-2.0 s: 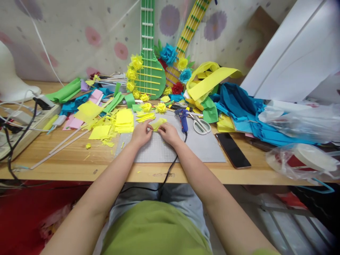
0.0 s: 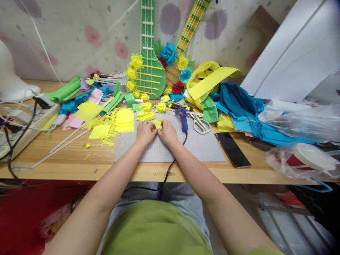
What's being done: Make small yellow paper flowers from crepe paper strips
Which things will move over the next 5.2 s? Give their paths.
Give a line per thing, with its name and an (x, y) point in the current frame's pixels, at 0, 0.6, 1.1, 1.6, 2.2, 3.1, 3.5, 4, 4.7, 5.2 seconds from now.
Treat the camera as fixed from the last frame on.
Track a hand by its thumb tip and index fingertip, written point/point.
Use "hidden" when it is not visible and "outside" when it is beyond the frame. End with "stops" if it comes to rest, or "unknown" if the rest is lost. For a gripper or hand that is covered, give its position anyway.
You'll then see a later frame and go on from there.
left hand: (158, 129)/(155, 129) (143, 131)/(149, 126) (153, 131)/(154, 131) (155, 133)/(158, 132) (157, 130)/(158, 123) (157, 130)/(158, 128) (159, 132)/(158, 130) (149, 130)/(156, 127) (150, 129)/(153, 119) (149, 132)/(155, 123)
right hand: (160, 129)/(160, 125) (166, 130)/(162, 125) (165, 130)/(161, 128) (166, 129)/(160, 129) (165, 131)/(161, 125) (161, 133)/(158, 127) (161, 133)/(159, 127) (162, 134)/(158, 126) (162, 130)/(159, 129) (167, 127)/(164, 127)

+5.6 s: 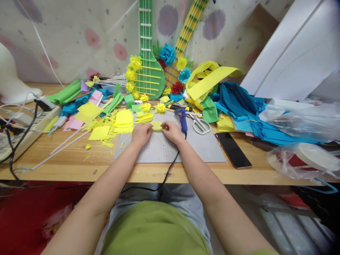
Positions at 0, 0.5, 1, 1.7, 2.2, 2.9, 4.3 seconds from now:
left hand: (150, 129)/(153, 127) (152, 128)/(152, 124) (152, 129)/(151, 124) (152, 129)/(155, 128) (156, 129)/(155, 129) (151, 130)/(153, 129) (157, 126)/(160, 126)
right hand: (164, 130)/(161, 127) (163, 129)/(161, 125) (163, 129)/(162, 124) (164, 130)/(161, 127) (165, 128)/(161, 127) (159, 129)/(162, 123) (170, 127)/(169, 121)

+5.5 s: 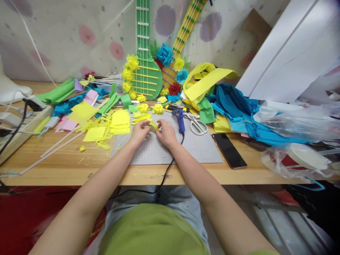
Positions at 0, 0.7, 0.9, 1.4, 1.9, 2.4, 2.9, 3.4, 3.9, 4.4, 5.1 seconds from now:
yellow crepe paper piece: (153, 125) (151, 130) (151, 129) (151, 130) (151, 130) (151, 130) (152, 130) (152, 130) (151, 130) (152, 130) (152, 133)
left hand: (150, 129)/(151, 122) (146, 133)/(149, 127) (146, 132)/(148, 126) (145, 128)/(145, 125) (145, 131)/(146, 126) (146, 130)/(145, 124) (146, 130)/(146, 129) (147, 131)/(149, 130) (141, 132)/(147, 131) (148, 128)/(147, 125) (149, 132)/(148, 131)

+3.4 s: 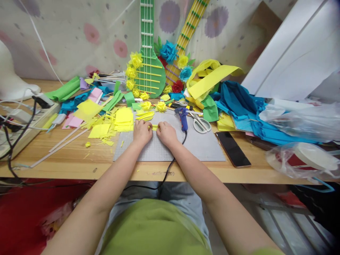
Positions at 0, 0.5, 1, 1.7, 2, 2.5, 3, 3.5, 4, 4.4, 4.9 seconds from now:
left hand: (150, 128)/(152, 128) (144, 129)/(150, 129) (151, 125)/(150, 123) (152, 130)/(150, 128) (152, 131)/(152, 127) (152, 131)/(154, 127) (149, 134)/(155, 131) (153, 132)/(155, 130) (158, 131)/(155, 128) (157, 124)/(155, 126) (158, 128)/(157, 128)
right hand: (159, 129)/(158, 127) (162, 130)/(159, 126) (160, 125)/(162, 124) (160, 129)/(158, 125) (160, 130)/(156, 123) (162, 130)/(156, 126) (164, 132)/(155, 129) (161, 131)/(158, 127) (161, 128)/(159, 121) (162, 125)/(164, 118) (162, 124)/(166, 118)

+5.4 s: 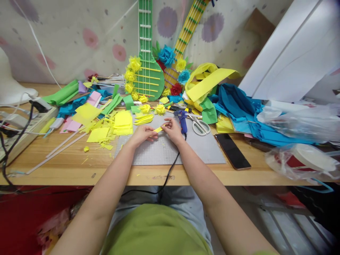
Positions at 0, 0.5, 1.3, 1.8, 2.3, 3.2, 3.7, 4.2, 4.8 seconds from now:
yellow crepe paper piece: (158, 130) (161, 126) (160, 128) (160, 129) (158, 131) (159, 128) (159, 128) (160, 128) (163, 124)
left hand: (159, 133)/(156, 132) (161, 130)/(158, 130) (161, 132)/(158, 131) (161, 132)/(157, 132) (160, 129)/(158, 131) (156, 129)/(149, 135) (150, 124)/(148, 132) (157, 132)/(154, 132) (161, 128)/(159, 132)
right hand: (161, 126)/(165, 121) (157, 127)/(163, 120) (159, 125)/(164, 120) (168, 120)/(168, 118) (159, 127)/(163, 120) (164, 123)/(170, 118) (167, 122)/(172, 119) (164, 123)/(171, 119) (158, 125)/(163, 119)

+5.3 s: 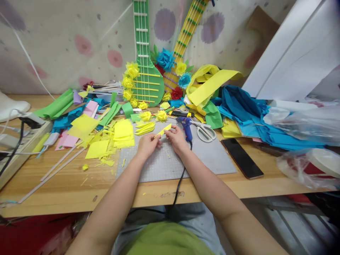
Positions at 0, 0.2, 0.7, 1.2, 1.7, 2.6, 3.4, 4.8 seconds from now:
yellow crepe paper piece: (164, 131) (162, 132) (159, 135) (156, 131) (145, 132) hidden hidden hidden
yellow crepe paper piece: hidden hidden (124, 130) (124, 130) (123, 130) (158, 144) (154, 143) (154, 142)
left hand: (162, 135)/(161, 140) (149, 131)/(147, 130) (144, 132)/(145, 129) (123, 132)/(123, 123) (123, 136)/(126, 129) (146, 145)/(152, 140) (146, 140)/(143, 135) (147, 140)/(146, 138)
right hand: (164, 130)/(170, 127) (164, 131)/(171, 128) (161, 134)/(168, 129) (159, 130)/(164, 128) (161, 129)/(165, 126) (165, 145)/(161, 132) (161, 138)/(164, 131) (162, 137)/(162, 135)

